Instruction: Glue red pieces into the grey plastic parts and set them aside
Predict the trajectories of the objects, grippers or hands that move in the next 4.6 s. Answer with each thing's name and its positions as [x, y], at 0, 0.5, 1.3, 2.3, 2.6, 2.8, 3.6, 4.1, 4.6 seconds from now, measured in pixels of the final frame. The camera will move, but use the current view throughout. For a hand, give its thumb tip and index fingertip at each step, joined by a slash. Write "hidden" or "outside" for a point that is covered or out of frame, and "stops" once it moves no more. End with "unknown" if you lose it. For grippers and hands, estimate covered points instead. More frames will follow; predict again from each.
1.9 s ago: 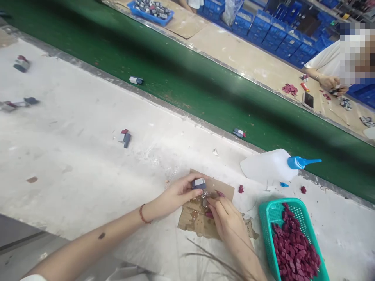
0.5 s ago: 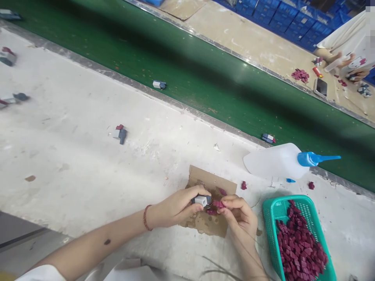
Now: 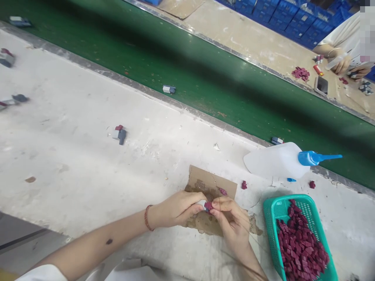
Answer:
grey plastic part: [202, 205] [206, 208] [213, 115] [337, 164] stops
grey plastic part: [169, 90] [169, 90] [169, 90] [199, 185] [198, 188] [198, 188] [204, 208] [205, 208] [213, 218]
small red plastic piece: [209, 206] [217, 212] [221, 116] [239, 124] stops
small red plastic piece: hidden hidden hidden [204, 208] [202, 203] [210, 206] [212, 211] [213, 211] [222, 218]
left hand: [204, 205]/[201, 214] [204, 209]/[199, 216] [211, 118]/[215, 109] [205, 183]/[207, 169] [206, 194]/[208, 178] [204, 187]/[208, 183] [207, 213]/[210, 203] [209, 212]/[206, 205] [208, 205]/[202, 221]
right hand: [214, 207]/[210, 211] [211, 214]/[202, 214] [289, 225]/[283, 222] [210, 199]/[211, 212] [208, 198]/[208, 210] [214, 195]/[212, 205] [219, 200]/[215, 208] [215, 198]/[213, 211] [229, 205]/[216, 206]

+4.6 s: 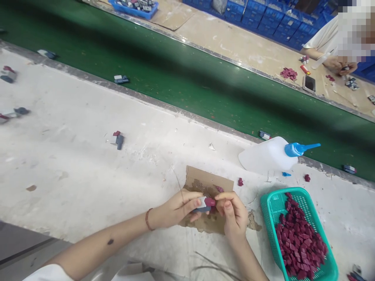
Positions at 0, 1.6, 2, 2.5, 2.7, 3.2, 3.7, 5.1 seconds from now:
grey plastic part: [203, 204] [210, 106] stops
grey plastic part: [121, 79] hidden [167, 93] [186, 167] [188, 180] [194, 192] [197, 190] [188, 109]
small red plastic piece: [210, 202] [216, 104] stops
small red plastic piece: hidden [293, 208] [212, 199] [202, 196] [201, 193] [212, 197] [208, 194] [195, 113]
left hand: [204, 199]/[200, 218] [176, 99]/[173, 88] [169, 97]/[174, 99] [201, 176]/[199, 172] [201, 182]/[205, 173] [203, 197]/[199, 189] [205, 200]/[197, 190] [192, 111]/[188, 108]
right hand: [224, 199]/[213, 202] [288, 213]/[288, 208] [215, 200]/[213, 208] [206, 196]/[208, 210] [206, 195]/[206, 208] [219, 190]/[217, 199] [215, 187]/[213, 200] [284, 221]/[277, 216]

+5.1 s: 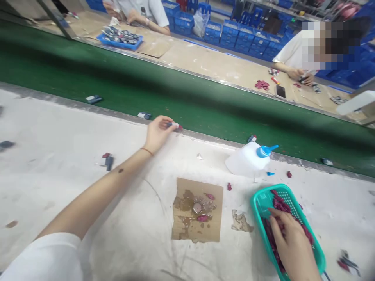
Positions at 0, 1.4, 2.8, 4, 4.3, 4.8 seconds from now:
grey plastic part: [172, 125] [269, 151] stops
grey plastic part: [144, 116] [181, 185] [174, 195] [183, 209] [184, 209] [176, 168]
small red plastic piece: [179, 127] [278, 152] stops
small red plastic piece: hidden [219, 201] [194, 201] [189, 206] [190, 208] [183, 166]
left hand: [177, 126]/[173, 124] [190, 189]/[191, 187] [183, 194]/[189, 196] [194, 214]/[192, 218] [193, 214]/[192, 218] [182, 170]/[183, 170]
right hand: [269, 217]/[264, 213] [225, 200]/[221, 200] [203, 203]/[201, 205] [200, 210]/[194, 213] [200, 212]/[192, 216] [252, 207]/[246, 202]

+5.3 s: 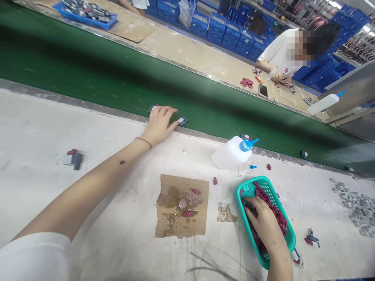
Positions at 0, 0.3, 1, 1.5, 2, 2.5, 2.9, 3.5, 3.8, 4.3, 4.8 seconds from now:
grey plastic part: [152, 109] [257, 141] stops
grey plastic part: [182, 121] [190, 122] [174, 159] [165, 179] [162, 180] [159, 182] [160, 188] [167, 191] [171, 198] [170, 199] [167, 186]
small red plastic piece: [156, 105] [257, 136] stops
small red plastic piece: hidden hidden hidden [242, 198] [228, 201] [178, 200] [176, 200] [186, 197] [184, 197] [180, 198] [178, 185]
left hand: [177, 122]/[177, 113] [190, 126]/[194, 122] [182, 164]/[182, 161] [173, 184]/[173, 181] [171, 184]/[170, 180] [170, 187]/[172, 178] [172, 194]/[170, 185] [173, 194]/[176, 195] [176, 201]/[178, 202] [177, 200]/[179, 204] [177, 187]/[181, 183]
right hand: [245, 205]/[239, 201] [244, 205]/[239, 201] [243, 201]/[241, 202] [242, 201]/[237, 197] [227, 201]/[220, 201] [181, 200]/[182, 208] [180, 200]/[181, 210] [189, 195]/[189, 201] [187, 197]/[186, 201] [182, 199]/[179, 205] [195, 192]/[190, 191]

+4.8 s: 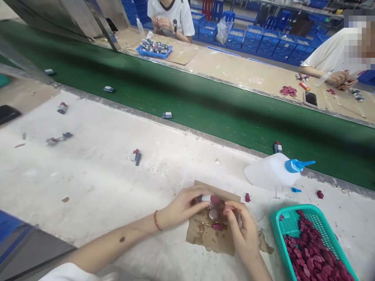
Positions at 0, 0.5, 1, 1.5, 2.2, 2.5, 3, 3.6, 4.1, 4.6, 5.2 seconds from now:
grey plastic part: [204, 198] [209, 128] [216, 137] stops
grey plastic part: [167, 116] [167, 116] [177, 121] [190, 157] [199, 202] [196, 200] [190, 193] [194, 199] [200, 206] [197, 205] [198, 212]
small red plastic piece: [214, 200] [214, 125] [222, 137] [222, 137] [222, 137] [222, 137] [222, 137] [222, 137] [222, 137] [222, 137] hidden
small red plastic piece: hidden hidden hidden [288, 228] [209, 213] [207, 212] [210, 213] [217, 210] [210, 211] [212, 212] [206, 214]
left hand: [210, 200]/[213, 196] [197, 125]/[196, 122] [180, 121]/[182, 118] [195, 157]/[195, 154] [207, 199]/[207, 192] [205, 204]/[203, 196] [198, 194]/[201, 187] [204, 203]/[204, 201] [207, 212]/[206, 212] [204, 207]/[203, 216] [205, 213]/[201, 230]
right hand: [228, 209]/[222, 206] [232, 219]/[221, 217] [286, 227]/[277, 221] [286, 226]/[287, 228] [217, 218]/[211, 219] [215, 218]/[212, 223] [216, 215]/[212, 220] [223, 213]/[222, 214] [217, 215]/[215, 217] [220, 216]/[216, 220] [216, 218]/[209, 222]

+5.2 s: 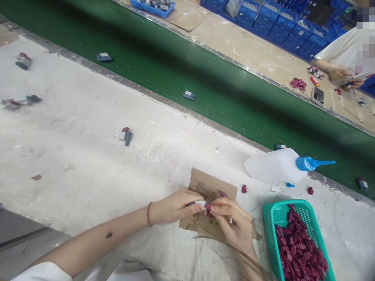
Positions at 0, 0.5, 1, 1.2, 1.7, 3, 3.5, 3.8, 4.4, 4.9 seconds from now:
white glue bottle with blue nozzle: [278, 166] [278, 166] [278, 166] [278, 166] [277, 166] [242, 244] [242, 244] [256, 237] [283, 174] [285, 177]
grey plastic part: [199, 205] [199, 211] [202, 215] [202, 211] [208, 99] [229, 112] stops
grey plastic part: [189, 95] [189, 95] [189, 95] [189, 95] [189, 95] [169, 110] [165, 110] [167, 116] stops
grey plastic part: [104, 57] [104, 57] [104, 57] [104, 57] [104, 57] [104, 57] [104, 57] [167, 86] [206, 143] [216, 210]
small red plastic piece: [208, 207] [208, 213] [210, 216] [210, 213] [214, 100] [235, 110] stops
left hand: [205, 205]/[197, 219] [208, 215]/[195, 224] [208, 212]/[198, 234] [211, 212]/[200, 229] [207, 110]/[207, 102] [170, 114]/[174, 110] [168, 110]/[169, 104] [178, 100]/[181, 88] [201, 126]/[202, 126] [202, 187]/[199, 178]
right hand: [216, 210]/[209, 213] [213, 219]/[201, 220] [211, 215]/[208, 215] [212, 210]/[208, 214] [257, 164]/[289, 166] [259, 261]/[251, 242] [258, 263]/[250, 244] [252, 250]/[257, 228] [267, 176]/[284, 167] [285, 236]/[276, 231]

